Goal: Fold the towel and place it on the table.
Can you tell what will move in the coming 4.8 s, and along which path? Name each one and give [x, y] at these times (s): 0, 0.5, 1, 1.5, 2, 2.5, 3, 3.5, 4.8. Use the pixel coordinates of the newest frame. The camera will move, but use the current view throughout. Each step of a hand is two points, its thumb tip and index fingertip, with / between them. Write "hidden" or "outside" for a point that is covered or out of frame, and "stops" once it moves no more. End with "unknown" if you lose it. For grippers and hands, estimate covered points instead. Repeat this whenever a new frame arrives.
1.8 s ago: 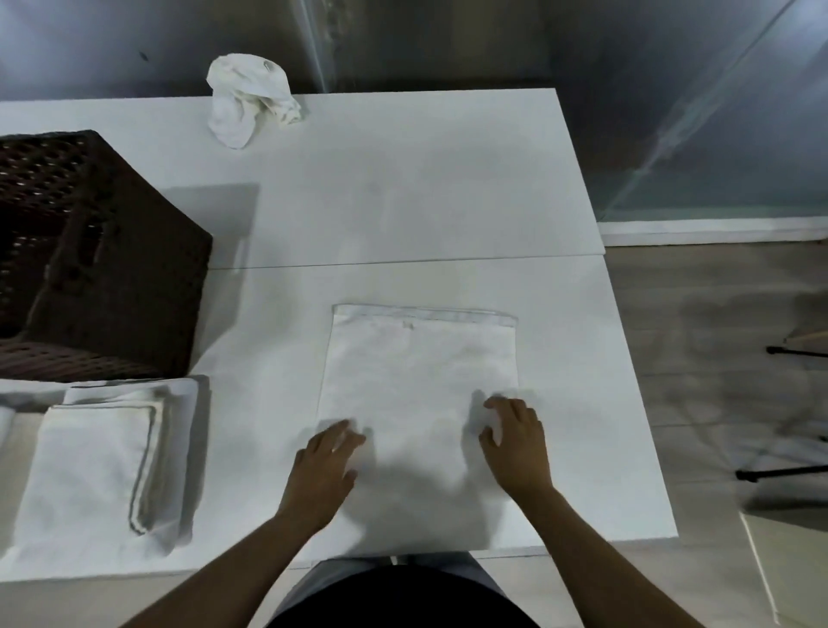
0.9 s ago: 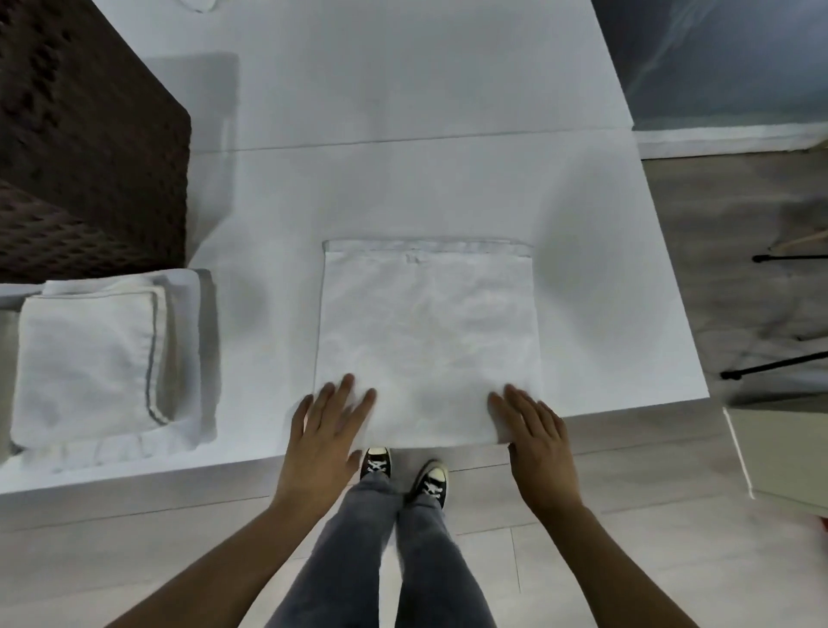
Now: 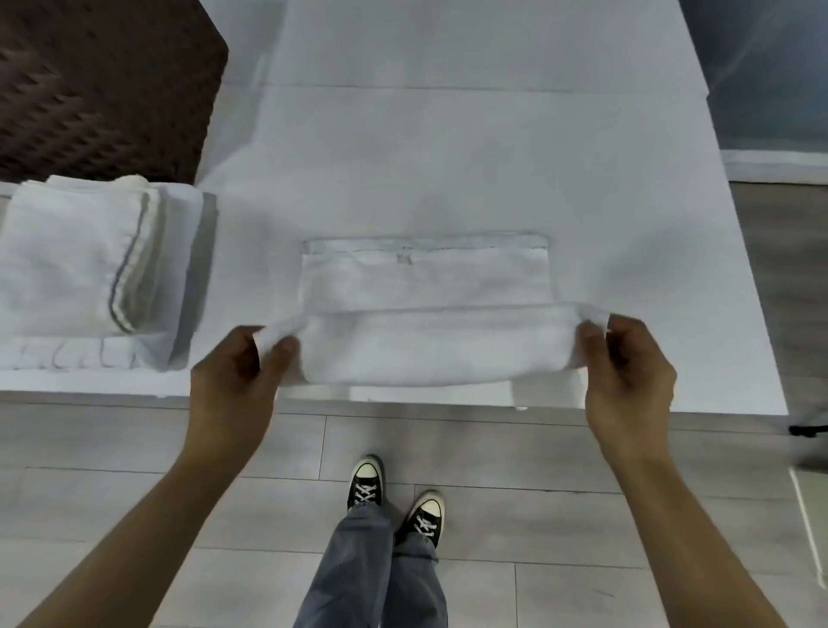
white towel: [430, 317] [426, 289] [425, 292] [420, 311] [425, 320] [409, 338] [401, 305] [411, 310] [42, 372]
left hand: [291, 340]/[290, 348] [309, 235]/[295, 224] [409, 366]/[416, 327] [380, 332]/[387, 292] [377, 422]/[413, 367] [373, 369]/[367, 386] [361, 283]/[350, 301] [357, 325]/[341, 321] outside
right hand: [591, 327]/[584, 327] [554, 245]/[558, 233] [478, 306]/[472, 285] [437, 390]/[443, 366] [455, 409]/[443, 381] [448, 447]/[451, 368] [448, 303]/[449, 310] [459, 312]/[477, 314] [127, 254]/[124, 299]

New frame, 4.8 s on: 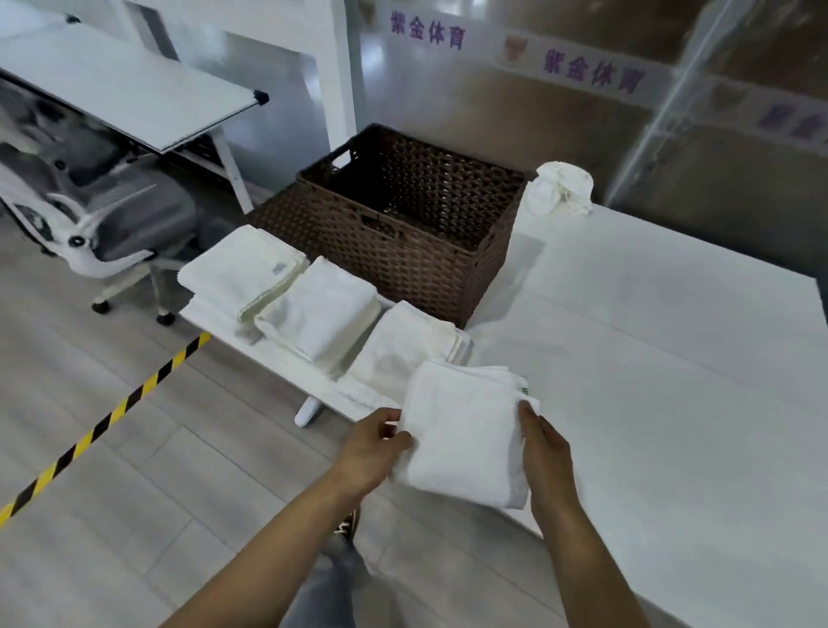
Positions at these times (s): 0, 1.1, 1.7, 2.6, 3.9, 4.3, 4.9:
white towel: [466, 434] [395, 332] [401, 327] stops
white towel: [561, 188] [561, 188] [561, 188] [561, 188] [558, 187] [569, 208] [592, 296]
left hand: [410, 437]/[413, 422] [369, 337]/[382, 326] [393, 329]/[408, 311] [560, 320]/[569, 302] [544, 301]/[531, 272] [539, 306]/[526, 276] [529, 301]/[533, 276]
right hand: [522, 403]/[508, 418] [412, 347]/[430, 324] [434, 337]/[455, 316] [611, 329]/[616, 313] [541, 217]/[536, 194] [555, 241]/[557, 232] [572, 352]/[572, 339]

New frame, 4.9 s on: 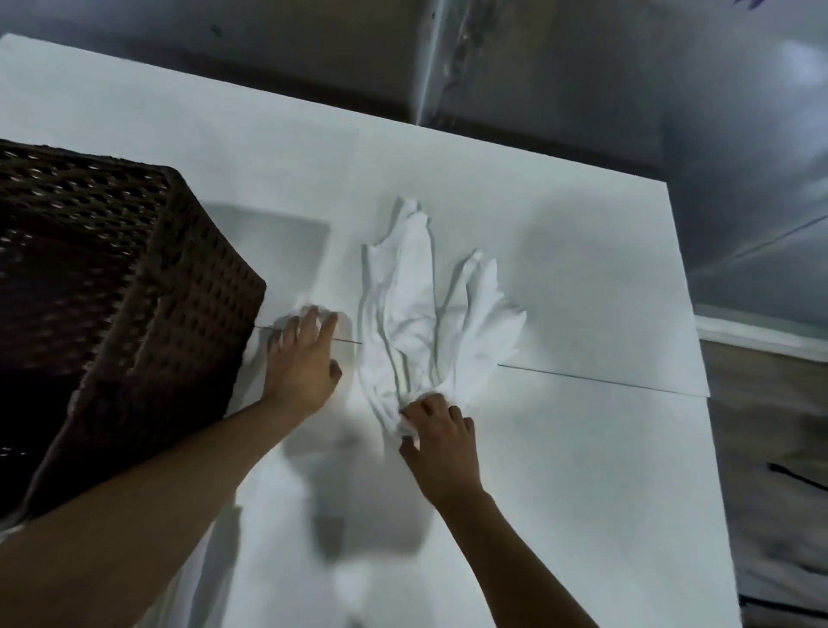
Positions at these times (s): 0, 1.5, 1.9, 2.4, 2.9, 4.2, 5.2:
white towel: [427, 324] outside outside [571, 529] [577, 254] [561, 471] [471, 499]
left hand: [333, 368]/[331, 318] [431, 580]/[472, 508] outside outside outside [418, 596]/[384, 582] [353, 438]/[349, 450]
right hand: [409, 448]/[406, 422] [474, 583]/[487, 588] outside outside outside [786, 566]/[761, 604] [602, 420]/[624, 454]

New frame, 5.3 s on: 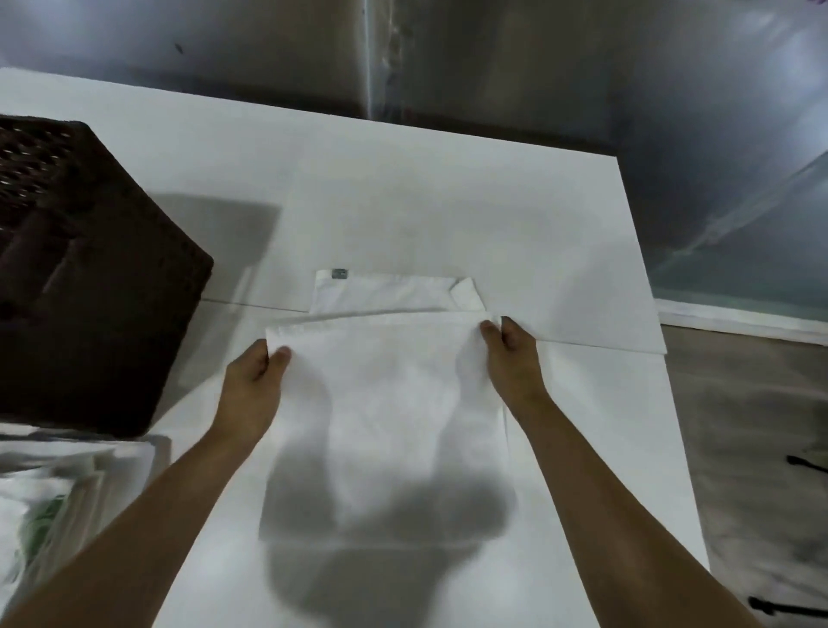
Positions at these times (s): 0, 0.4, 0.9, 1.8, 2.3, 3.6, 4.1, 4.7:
white towel: [386, 414] [397, 405] [409, 386] [406, 375] [409, 432] [408, 504] [424, 439] [414, 416]
left hand: [286, 351]/[287, 369] [315, 350]/[316, 365] [307, 314]/[303, 337] [362, 409]/[364, 370] [356, 472]/[360, 429] [261, 604]/[257, 578] [290, 380]/[292, 388] [367, 506]/[371, 462]
right hand: [485, 325]/[499, 346] [481, 319]/[481, 312] [519, 294]/[509, 305] [453, 354]/[463, 323] [454, 418]/[465, 381] [545, 604]/[550, 578] [561, 387]/[553, 393] [478, 479]/[480, 441]

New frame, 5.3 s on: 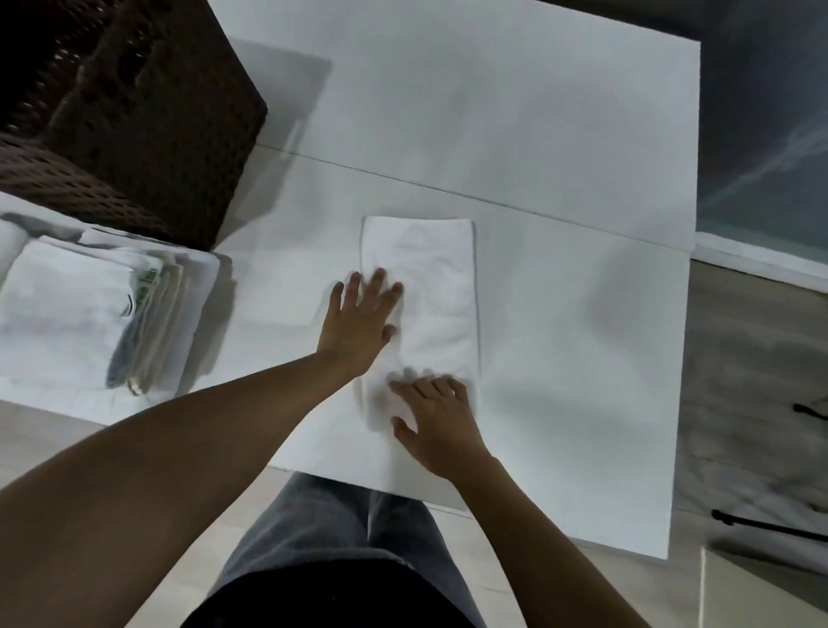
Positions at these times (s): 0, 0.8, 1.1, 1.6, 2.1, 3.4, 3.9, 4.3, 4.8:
white towel: [420, 324] [420, 341] [405, 353] [402, 351] [408, 360] [21, 403] outside outside outside
left hand: [388, 331]/[391, 288] [372, 423]/[385, 396] [362, 392]/[358, 395] [357, 329]/[348, 322] [362, 361]/[344, 358] outside outside outside outside
right hand: [396, 419]/[397, 381] [434, 460]/[437, 407] [448, 421]/[454, 408] [450, 338]/[457, 353] [447, 364]/[470, 371] outside outside outside outside

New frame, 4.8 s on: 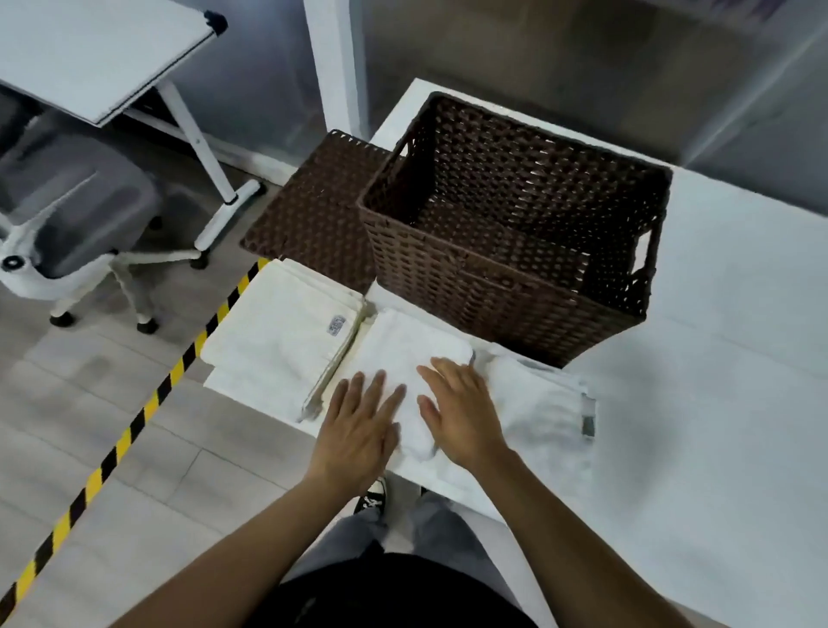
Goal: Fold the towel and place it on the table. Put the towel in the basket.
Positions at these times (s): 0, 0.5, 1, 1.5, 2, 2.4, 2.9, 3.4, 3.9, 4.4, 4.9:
white towel: [537, 414] [537, 414] [537, 414] [545, 433] [551, 436] [573, 482] [597, 511] [637, 516] outside [777, 187] [513, 149]
stack of folded white towels: [533, 427] [533, 427] [533, 427] [535, 442] [540, 446] [561, 486] [585, 515] [620, 522] outside [743, 205] [501, 177]
left hand: [396, 422]/[396, 392] [437, 428]/[442, 392] [518, 441]/[517, 394] [521, 451]/[499, 396] [514, 443]/[516, 404] [546, 490]/[530, 443] [560, 517]/[560, 473] [597, 520]/[598, 470] [781, 451]/[799, 377] [692, 192]/[736, 102] [487, 167]/[499, 128]
right hand: [424, 394]/[424, 369] [515, 438]/[521, 404] [564, 456]/[569, 432] [551, 441]/[565, 417] [549, 450]/[572, 415] [569, 495]/[592, 460] [596, 524]/[616, 487] [626, 524]/[657, 487] outside [777, 207]/outside [530, 177]/[559, 142]

